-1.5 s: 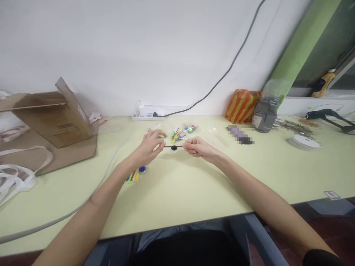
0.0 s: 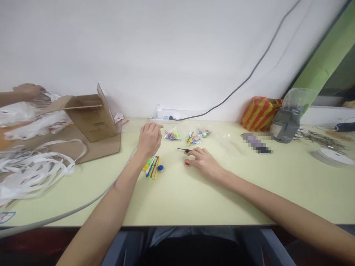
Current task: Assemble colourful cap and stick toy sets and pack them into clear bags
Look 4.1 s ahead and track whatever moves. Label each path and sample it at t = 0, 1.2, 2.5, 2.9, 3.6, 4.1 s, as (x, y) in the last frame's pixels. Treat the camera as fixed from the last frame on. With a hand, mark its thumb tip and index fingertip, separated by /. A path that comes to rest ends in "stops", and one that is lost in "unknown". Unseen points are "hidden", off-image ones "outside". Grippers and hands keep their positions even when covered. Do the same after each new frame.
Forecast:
red cap: (187, 163) hidden (200, 161) stops
red stick: (154, 167) (159, 159) (202, 157) (201, 159) stops
left hand: (160, 131)/(165, 129) (155, 131)/(163, 126) (192, 156)/(190, 160) stops
right hand: (193, 163)/(185, 164) (164, 151)/(164, 154) (209, 159)/(216, 163) (208, 161)/(216, 165) (206, 160)/(214, 165) (205, 160)/(214, 165)

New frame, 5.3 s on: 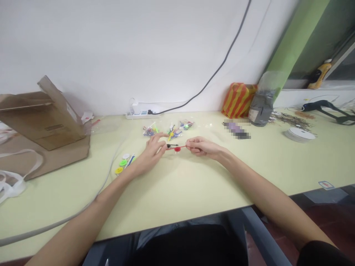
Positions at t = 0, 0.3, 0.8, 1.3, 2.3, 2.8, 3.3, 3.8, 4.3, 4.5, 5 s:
red cap: (177, 149) (171, 149) (166, 151) stops
red stick: (177, 147) (172, 146) (166, 150) stops
blue cap: hidden hidden (137, 171) (138, 171) (162, 167) (173, 165) stops
blue stick: (131, 161) (131, 161) (131, 161) (131, 161) (131, 161) (131, 161) (124, 173) (124, 173) (161, 152) (167, 151) (173, 156)
left hand: (167, 147)/(167, 153) (161, 145)/(161, 151) (155, 144)/(155, 149) (133, 132)/(135, 134) (133, 132)/(136, 134) (135, 133)/(137, 135) (128, 133)/(131, 135) (125, 133)/(129, 135) (151, 139)/(152, 146) (169, 152)/(163, 158) (170, 158)/(157, 168)
right hand: (184, 146)/(192, 150) (180, 143)/(183, 151) (180, 147)/(179, 149) (138, 177)/(137, 172) (139, 170)/(140, 172) (148, 144)/(145, 146) (130, 163)/(130, 167) (130, 163)/(129, 167) (166, 151)/(165, 153) (173, 149)/(173, 151) (173, 151)/(177, 153)

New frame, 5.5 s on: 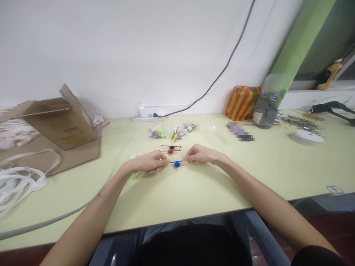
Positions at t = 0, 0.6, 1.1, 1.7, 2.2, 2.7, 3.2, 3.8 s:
blue cap: (177, 164) (177, 164) (177, 164) (172, 158) (168, 157) stops
blue stick: (177, 161) (178, 163) (178, 164) (173, 156) (168, 157) stops
left hand: (173, 163)/(160, 170) (173, 166)/(160, 171) (172, 167)/(160, 172) (166, 154)/(157, 163) (166, 153)/(160, 161) (137, 152)/(131, 157) (136, 156)/(131, 158) (177, 170)/(173, 172)
right hand: (182, 162)/(192, 164) (189, 165)/(191, 167) (190, 165)/(192, 166) (185, 144)/(193, 149) (182, 144)/(187, 152) (176, 152)/(177, 157) (178, 153)/(179, 157) (182, 148)/(183, 152)

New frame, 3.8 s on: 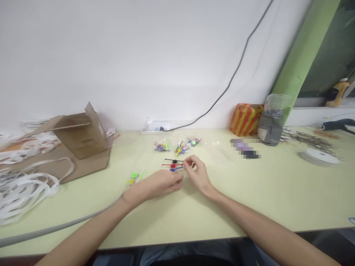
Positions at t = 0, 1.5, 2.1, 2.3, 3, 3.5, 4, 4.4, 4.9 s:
white cap: hidden (180, 180) (180, 180) (180, 180) (180, 180) (180, 180) (180, 179) (187, 174) (187, 174)
white stick: (140, 174) (140, 178) (141, 177) (141, 176) (149, 173) (163, 181) (188, 153) (187, 155) (186, 169)
left hand: (179, 185)/(175, 187) (141, 174)/(137, 175) (141, 175)/(140, 175) (142, 173)/(141, 174) (153, 167)/(151, 170) (166, 178)/(164, 180) (177, 181)/(181, 180) (183, 168)/(182, 171) (183, 169)/(173, 177)
right hand: (185, 162)/(186, 166) (187, 162)/(187, 166) (187, 162)/(187, 166) (187, 162)/(187, 166) (181, 165)/(178, 163) (171, 174)/(171, 175) (192, 151)/(193, 155) (192, 152)/(193, 157) (191, 168)/(196, 173)

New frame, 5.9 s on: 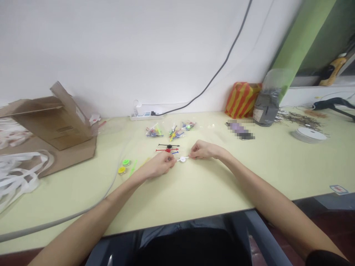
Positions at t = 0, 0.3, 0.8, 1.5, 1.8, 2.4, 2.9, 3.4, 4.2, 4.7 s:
white cap: (183, 159) (183, 159) (181, 149) (187, 146) stops
white stick: (183, 157) (183, 157) (182, 146) (187, 144) stops
green cap: (126, 162) (126, 162) (126, 162) (126, 162) (126, 161) (158, 160) (187, 160) stops
green stick: (133, 169) (133, 169) (133, 169) (133, 169) (133, 169) (133, 169) (133, 169) (128, 178) (176, 152) (185, 158)
left hand: (178, 163)/(171, 168) (178, 161)/(171, 167) (175, 148)/(169, 158) (131, 142)/(130, 146) (130, 159)/(128, 160) (189, 161)/(186, 163) (133, 161)/(129, 163) (137, 166)/(130, 172) (184, 147)/(177, 155) (181, 157)/(169, 163)
right hand: (190, 158)/(197, 159) (191, 156)/(197, 159) (189, 143)/(197, 148) (196, 140)/(199, 146) (194, 140)/(195, 144) (194, 139)/(194, 143) (194, 140)/(192, 145) (193, 140)/(192, 144) (181, 144)/(184, 152) (190, 156)/(199, 160)

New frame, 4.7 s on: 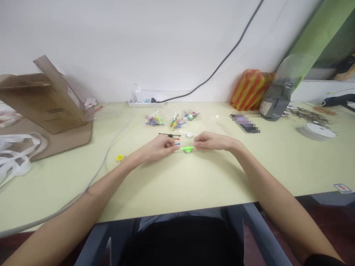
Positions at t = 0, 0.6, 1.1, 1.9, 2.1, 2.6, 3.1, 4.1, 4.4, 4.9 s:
green cap: (187, 150) (187, 150) (187, 150) (187, 150) (187, 150) (188, 150) (189, 143) (191, 141) stops
green stick: (187, 148) (187, 147) (187, 148) (187, 148) (187, 149) (186, 148) (187, 142) (192, 141) stops
yellow cap: (120, 158) (120, 158) (120, 158) (120, 158) (120, 158) (120, 158) (120, 158) (120, 158) (128, 153) (190, 156)
left hand: (181, 147)/(169, 153) (183, 148)/(171, 156) (181, 149)/(170, 157) (181, 151)/(171, 157) (181, 152)/(171, 157) (182, 150)/(172, 156) (182, 142)/(174, 150) (118, 159)/(116, 160) (130, 154)/(131, 152) (190, 158)/(191, 157)
right hand: (192, 146)/(200, 151) (190, 147)/(204, 148) (197, 150)/(202, 153) (195, 150)/(204, 151) (196, 151)/(203, 151) (197, 147)/(204, 149) (196, 140)/(207, 143) (209, 129)/(211, 135) (211, 124)/(210, 131) (208, 121)/(207, 129)

